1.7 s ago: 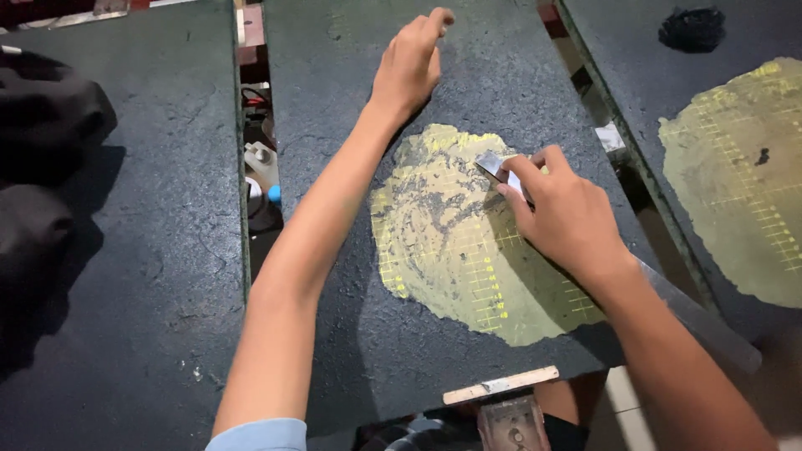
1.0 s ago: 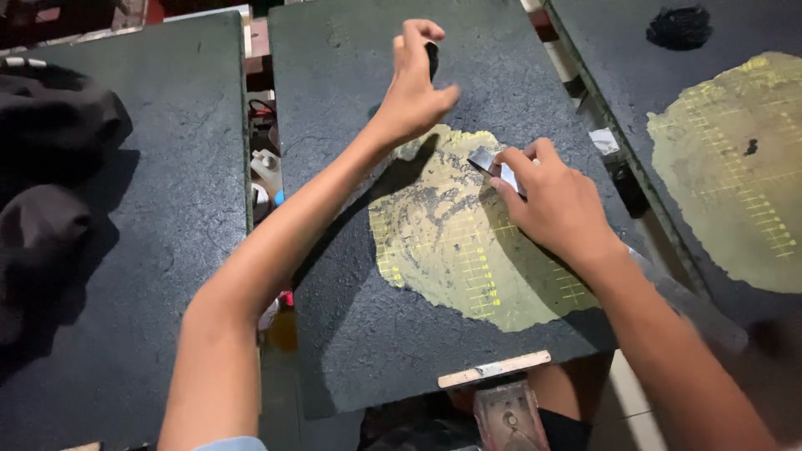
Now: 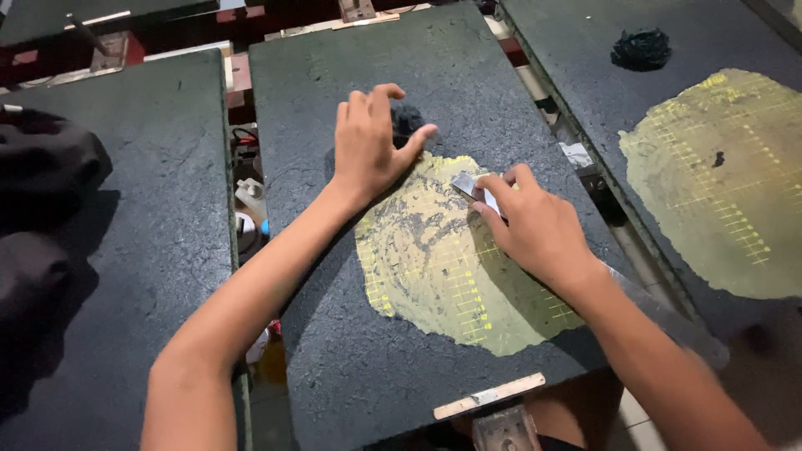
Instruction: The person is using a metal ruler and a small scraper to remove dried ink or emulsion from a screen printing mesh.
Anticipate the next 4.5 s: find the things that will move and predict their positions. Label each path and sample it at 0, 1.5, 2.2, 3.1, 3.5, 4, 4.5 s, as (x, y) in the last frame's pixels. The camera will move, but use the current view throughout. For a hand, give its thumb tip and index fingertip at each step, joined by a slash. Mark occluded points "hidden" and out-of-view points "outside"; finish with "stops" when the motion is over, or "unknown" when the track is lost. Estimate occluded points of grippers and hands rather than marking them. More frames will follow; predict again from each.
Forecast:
long metal ruler: (579, 261) (547, 255) (546, 244) (548, 251) (579, 250) (557, 243) (591, 266)
black clump of dried ink: (403, 123) (362, 101) stops
left hand: (428, 130)/(398, 97) (381, 122)/(379, 122) (394, 142)/(388, 138) (411, 154)/(410, 147) (411, 155)/(411, 148) (418, 172)/(417, 162) (419, 171)/(418, 167)
right hand: (485, 210)/(481, 194) (437, 174)/(427, 157) (449, 183)/(434, 169) (461, 185)/(440, 167) (491, 175)/(470, 159) (471, 183)/(458, 170) (482, 193)/(478, 176)

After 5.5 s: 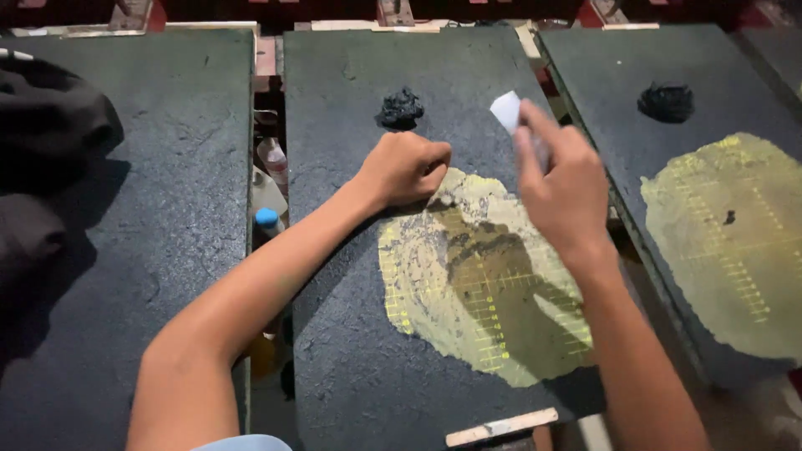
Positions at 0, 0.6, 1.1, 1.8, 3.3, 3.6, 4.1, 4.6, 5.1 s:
long metal ruler: (579, 232) (570, 233) (554, 322) (521, 300) (554, 307) (509, 310) (506, 293) (514, 309) (489, 292)
right hand: (523, 135)/(520, 107) (505, 133)/(503, 98) (485, 211)/(476, 199) (472, 184)/(479, 197) (500, 191)/(497, 190) (476, 205)/(478, 205) (484, 180)/(483, 196) (463, 194)/(461, 196) (461, 180)/(463, 195)

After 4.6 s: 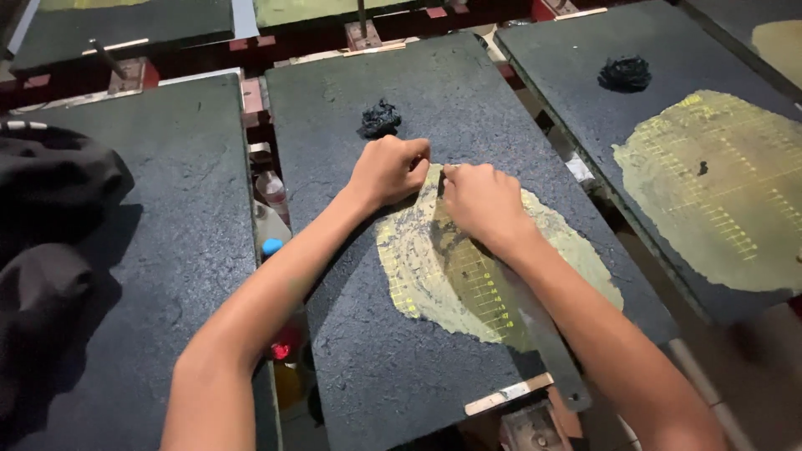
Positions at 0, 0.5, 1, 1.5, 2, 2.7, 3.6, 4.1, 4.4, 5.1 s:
long metal ruler: (514, 282) (489, 272) (530, 271) (490, 270) (609, 287) (514, 317) (473, 258) (452, 301) (439, 294) (442, 282)
left hand: (423, 163)/(423, 164) (426, 163)/(423, 164) (424, 161)/(422, 162) (425, 159)/(425, 159) (418, 160)/(420, 165) (417, 160)/(420, 163) (538, 218)/(528, 214) (526, 226)/(534, 210) (513, 226)/(536, 216) (518, 219)/(539, 212)
right hand: (448, 183)/(447, 186) (444, 172)/(450, 186) (465, 172)/(458, 170) (448, 178)/(454, 189) (526, 150)/(519, 139) (516, 214)/(523, 230) (573, 146)/(563, 155) (569, 105)/(541, 127) (575, 104)/(540, 127) (577, 103)/(535, 129)

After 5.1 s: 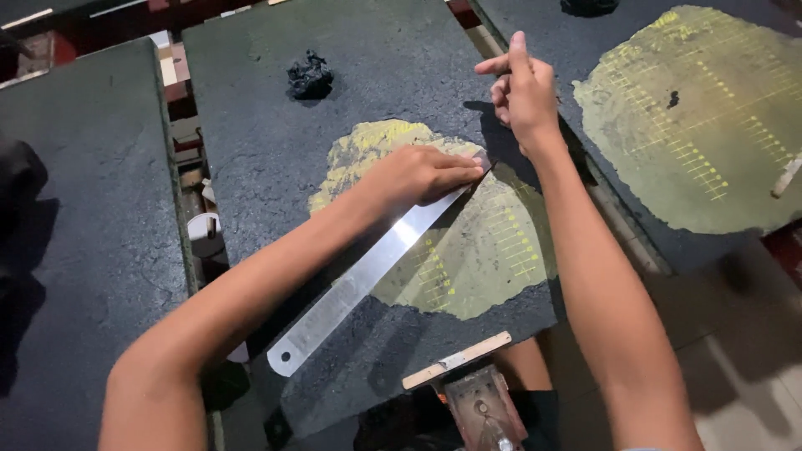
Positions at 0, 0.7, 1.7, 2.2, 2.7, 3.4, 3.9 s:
long metal ruler: (386, 256) (443, 102) (378, 239) (389, 249) (368, 238) (418, 240) (390, 235)
left hand: (464, 179)/(484, 170) (487, 189)/(476, 199) (492, 158)/(486, 159) (488, 148)/(480, 154) (489, 155)/(480, 152) (489, 128)/(492, 133) (459, 123)/(465, 127)
right hand: (516, 37)/(477, 74) (519, 36)/(479, 76) (517, 37)/(475, 79) (531, 25)/(480, 72) (536, 26)/(484, 75) (539, 24)/(485, 74) (493, 157)/(496, 159)

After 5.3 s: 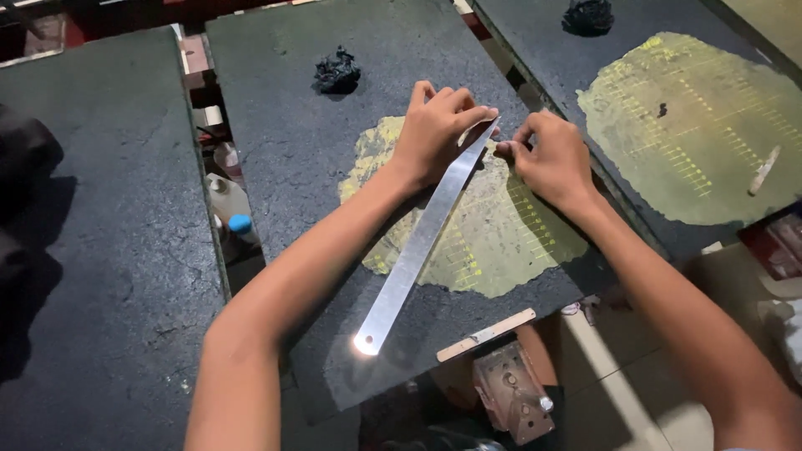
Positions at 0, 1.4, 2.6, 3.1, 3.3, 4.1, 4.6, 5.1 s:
long metal ruler: (430, 225) (433, 224) (417, 203) (410, 200) (406, 203) (493, 285) (486, 261) (463, 229)
left hand: (488, 119)/(490, 118) (487, 119)/(488, 116) (485, 100)/(484, 97) (489, 100)/(483, 91) (491, 98)/(486, 90) (605, 201)/(620, 179) (574, 160)/(595, 146) (544, 102)/(550, 91)
right hand: (510, 145)/(518, 145) (512, 132)/(515, 129) (507, 132)/(504, 123) (516, 109)/(520, 111) (524, 93)/(520, 113) (321, 68)/(338, 64) (324, 71)/(335, 70) (493, 125)/(476, 101)

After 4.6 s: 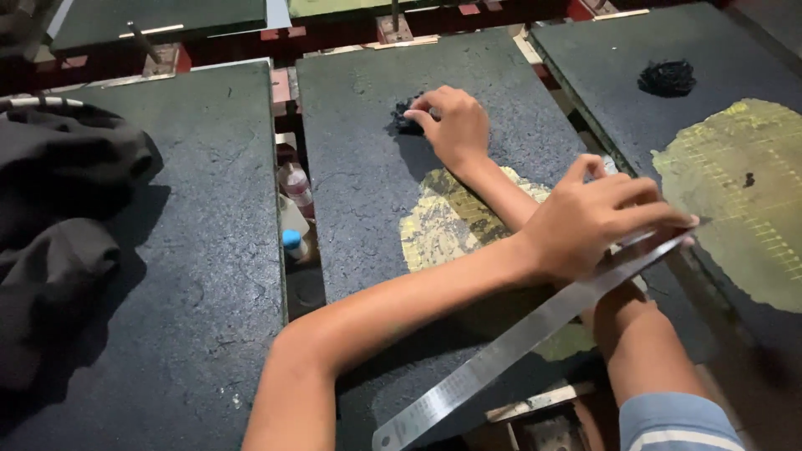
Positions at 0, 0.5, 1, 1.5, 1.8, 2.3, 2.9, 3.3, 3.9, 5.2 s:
long metal ruler: (551, 318) (528, 281) (633, 311) (639, 299) (639, 306) (646, 323) (633, 330) (632, 320) (622, 318) (630, 320)
left hand: (662, 227)/(689, 217) (632, 164)/(640, 155) (548, 152)/(549, 163) (514, 175)/(522, 183) (516, 166)/(513, 171) (527, 176)/(534, 164) (518, 174)/(517, 176) (518, 173)/(520, 167) (516, 169)/(518, 162) (526, 175)/(535, 161)
right hand: (404, 112)/(413, 111) (568, 179)/(553, 155) (570, 224)/(571, 166) (559, 231)/(546, 206) (556, 236)/(544, 208) (545, 247)/(550, 211) (548, 249)/(558, 214) (546, 248)/(555, 212) (546, 246)/(552, 212) (555, 239)/(543, 212)

